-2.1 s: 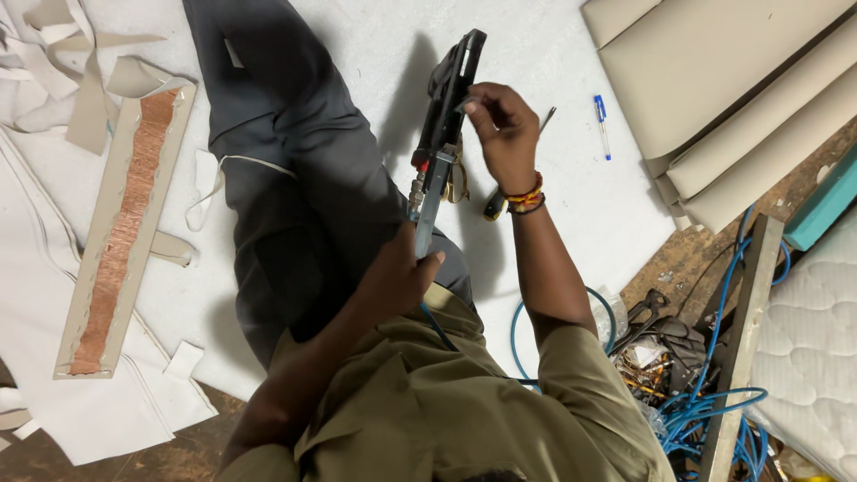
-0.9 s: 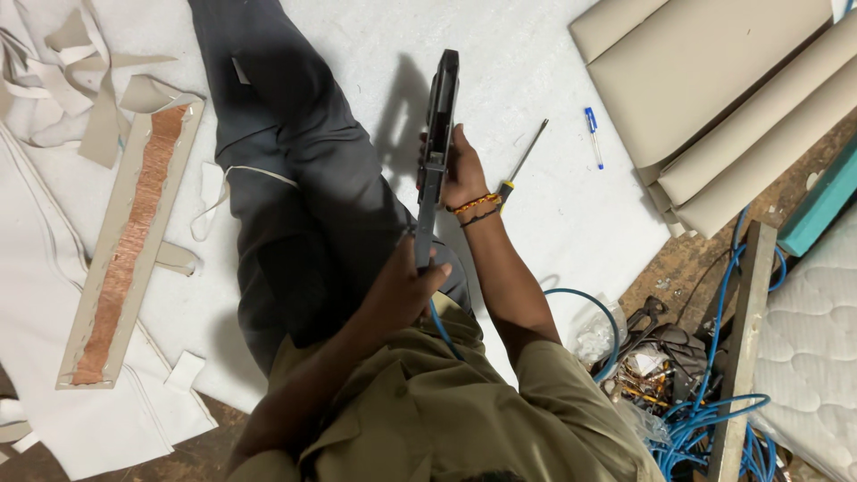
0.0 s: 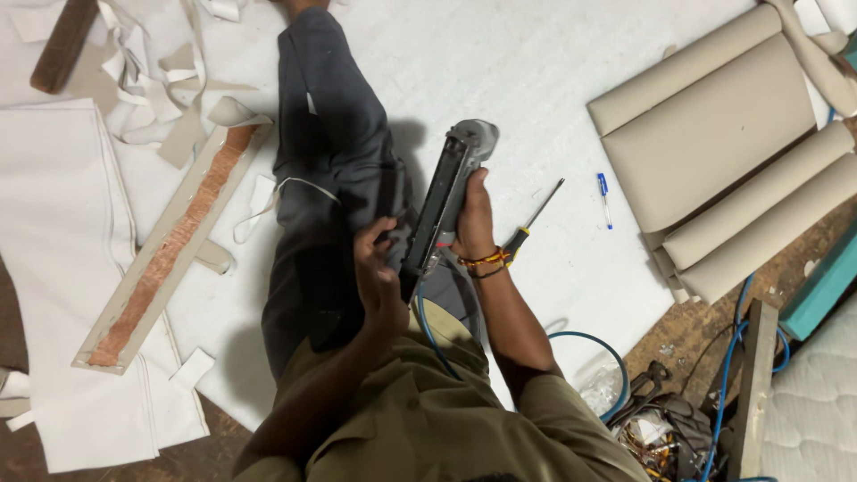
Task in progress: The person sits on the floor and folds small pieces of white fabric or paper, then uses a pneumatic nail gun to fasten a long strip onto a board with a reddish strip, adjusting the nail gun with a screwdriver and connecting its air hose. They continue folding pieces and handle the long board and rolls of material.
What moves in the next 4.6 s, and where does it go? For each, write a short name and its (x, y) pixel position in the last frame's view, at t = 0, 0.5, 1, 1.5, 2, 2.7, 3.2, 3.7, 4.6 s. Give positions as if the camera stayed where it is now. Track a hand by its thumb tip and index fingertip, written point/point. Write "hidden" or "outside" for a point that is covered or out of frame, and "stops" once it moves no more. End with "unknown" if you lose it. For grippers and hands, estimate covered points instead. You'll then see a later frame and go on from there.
pneumatic nail gun with blue hose: (447, 194) (537, 155) (558, 181) (553, 182) (542, 188) stops
long beige upholstered board with reddish strip: (174, 244) (174, 244) (174, 244) (195, 247) (169, 83) (337, 218) (365, 264) (362, 267) (345, 272)
left hand: (387, 271)/(384, 223) (334, 222)/(355, 195) (246, 261)/(243, 260) (233, 196)/(203, 178) (173, 166)/(120, 141) (348, 266)/(300, 191) (434, 328)/(427, 237) (462, 329)/(462, 297) (430, 315)/(433, 305)
right hand: (485, 170)/(446, 168) (585, 153)/(563, 165) (588, 156)/(576, 175) (576, 159)/(575, 183) (442, 152)/(442, 129) (325, 168)/(320, 128) (468, 275)/(472, 251) (487, 291)/(488, 293) (457, 302)/(454, 302)

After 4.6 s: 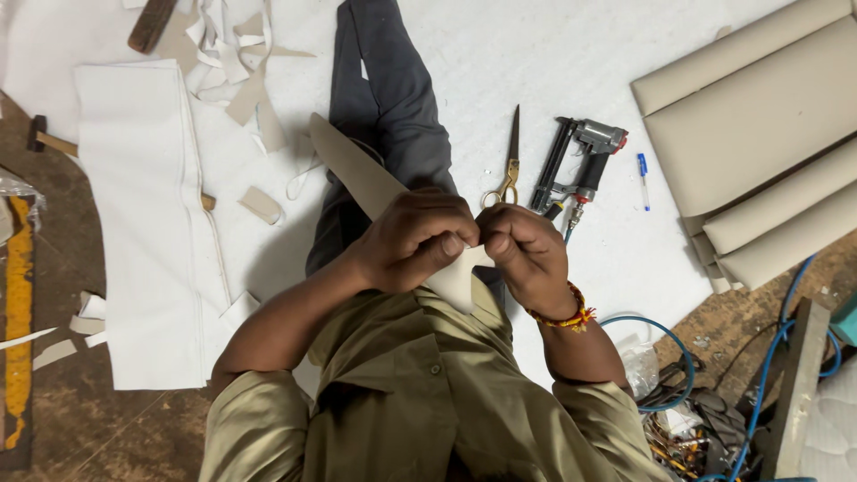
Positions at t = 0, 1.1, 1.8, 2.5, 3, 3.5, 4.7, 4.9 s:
pneumatic nail gun with blue hose: (581, 161) (581, 161) (581, 161) (578, 161) (582, 143) (434, 126) (323, 114) (328, 120)
long beige upholstered board with reddish strip: (388, 201) (241, 165) (202, 148) (203, 98) (196, 105) (210, 105) (206, 96) (208, 99)
left hand: (465, 244)/(468, 240) (225, 190)/(216, 145) (181, 171)/(193, 121) (139, 101)/(142, 48) (151, 112)/(155, 60) (178, 120)/(191, 66) (176, 100)/(184, 49) (189, 93)/(189, 46)
right hand: (490, 238)/(487, 245) (255, 151)/(257, 159) (235, 136)/(240, 143) (583, 180)/(590, 202) (576, 158)/(611, 149) (408, 169)/(412, 144) (334, 153)/(337, 134) (339, 160)/(342, 144)

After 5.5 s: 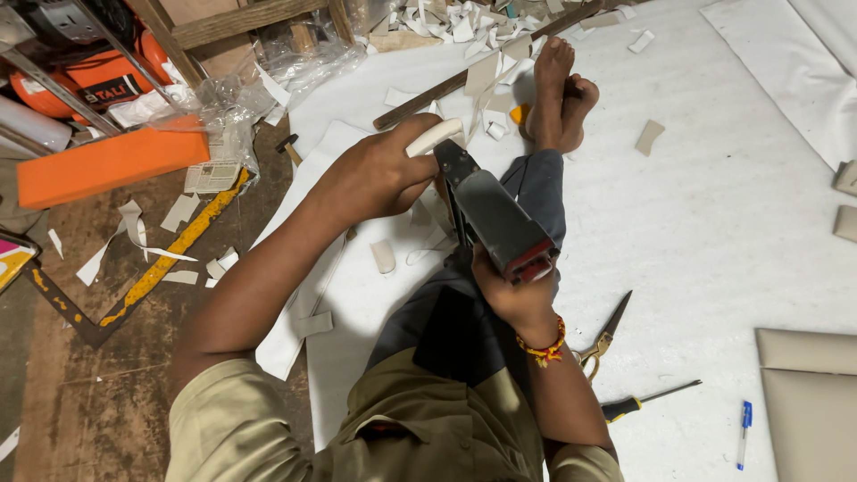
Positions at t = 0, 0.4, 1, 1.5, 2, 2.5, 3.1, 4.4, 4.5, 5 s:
pneumatic nail gun with blue hose: (491, 217) (643, 268) (671, 434) (679, 437) (689, 440) stops
long beige upholstered board with reddish strip: (431, 181) (442, 179) (468, 172) (477, 169) (482, 183) (489, 178) (491, 178) (457, 181) (448, 166) (498, 184)
left hand: (422, 175)/(434, 168) (434, 167)/(454, 126) (488, 172)/(476, 73) (500, 177)/(486, 77) (501, 208)/(501, 129) (492, 180)/(503, 123) (505, 183)/(511, 131) (504, 197)/(492, 102) (503, 178)/(453, 84) (457, 236)/(437, 179)
right hand: (478, 249)/(488, 238) (611, 300)/(648, 287) (649, 423)/(670, 425) (488, 192)/(506, 160) (553, 148)/(530, 137) (526, 184)/(522, 147) (511, 163)/(503, 145) (528, 137)/(529, 126) (526, 146)/(542, 121) (520, 197)/(511, 170)

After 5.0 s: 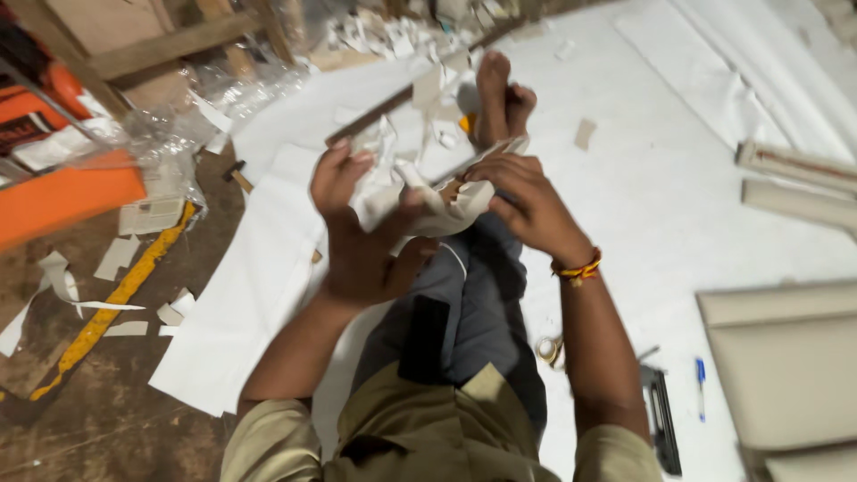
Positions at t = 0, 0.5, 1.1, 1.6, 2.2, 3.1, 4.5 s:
long beige upholstered board with reddish strip: (462, 190) (533, 248) (558, 259) (559, 260) (550, 265) (534, 315) (518, 324)
left hand: (436, 243)/(414, 190) (519, 334)/(518, 326) (537, 340)/(541, 328) (547, 348)/(539, 333) (545, 355)/(535, 345) (545, 406)/(540, 396) (542, 407)/(536, 391)
right hand: (483, 200)/(472, 176) (537, 284)/(529, 266) (533, 339)/(552, 329) (539, 344)/(545, 337) (542, 363)/(552, 355) (536, 346)/(548, 317) (524, 408)/(520, 394)

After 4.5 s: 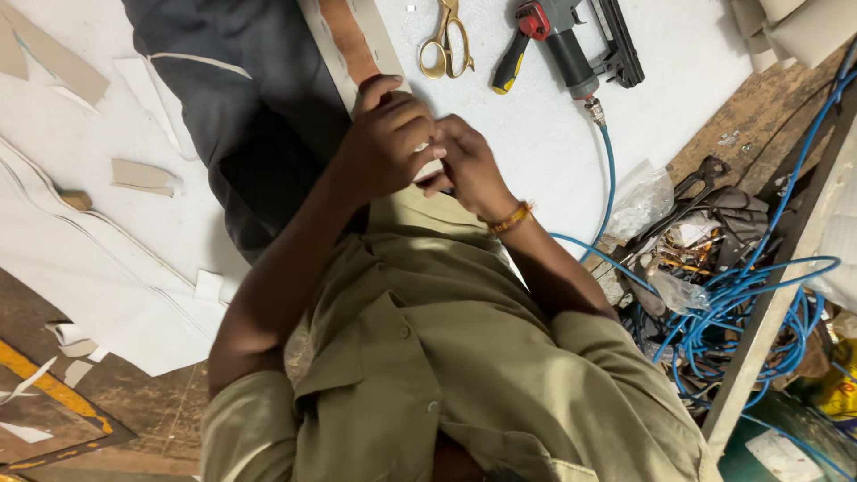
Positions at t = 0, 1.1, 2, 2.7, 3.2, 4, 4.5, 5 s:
pneumatic nail gun with blue hose: (578, 37) (578, 37) (575, 41) (581, 140) (481, 165) (588, 132) (550, 162) (550, 162)
long beige upholstered board with reddish strip: (359, 56) (374, 67) (384, 67) (391, 85) (392, 96) (387, 76) (362, 61) (330, 54)
gold-handled scissors: (447, 27) (447, 27) (447, 27) (447, 27) (447, 27) (447, 27) (447, 27) (422, 33)
left hand: (449, 153)/(432, 143) (456, 153)/(437, 143) (451, 137)/(436, 130) (459, 125)/(445, 120) (448, 119)/(444, 115) (459, 133)/(439, 120) (415, 167)/(399, 153) (386, 161)/(371, 127)
right hand: (440, 144)/(428, 131) (434, 169)/(440, 155) (563, 71)/(589, 63) (599, 180)/(599, 167) (521, 206)/(526, 196) (582, 165)/(607, 140) (523, 92)/(525, 90) (457, 54)/(472, 52)

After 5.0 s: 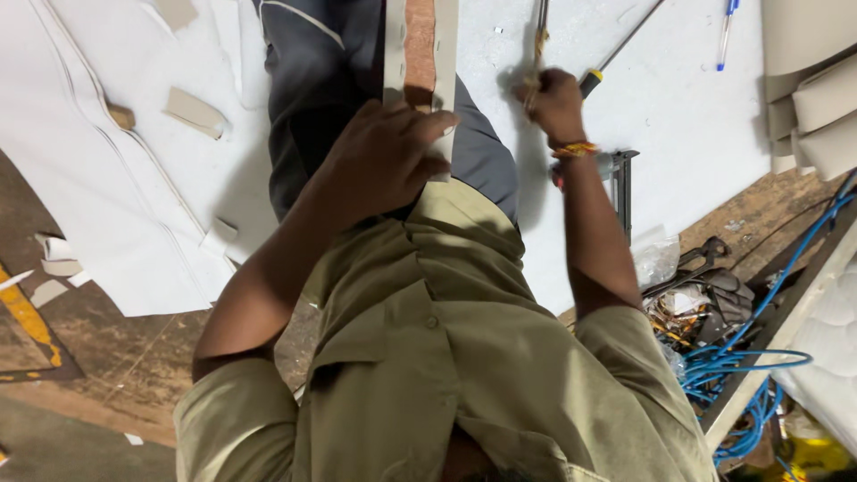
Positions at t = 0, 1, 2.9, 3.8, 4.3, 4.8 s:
long beige upholstered board with reddish strip: (420, 54) (437, 32) (436, 43) outside outside (346, 57)
gold-handled scissors: (538, 60) (495, 177) (574, 36) (542, 24) stops
left hand: (447, 166)/(443, 131) (489, 154)/(478, 131) (367, 35)/(341, 13) (319, 170)/(331, 98) (194, 96)/(183, 80) outside
right hand: (517, 87)/(531, 89) (542, 209)/(577, 171) (554, 65)/(557, 92) outside outside (584, 79)/(577, 50)

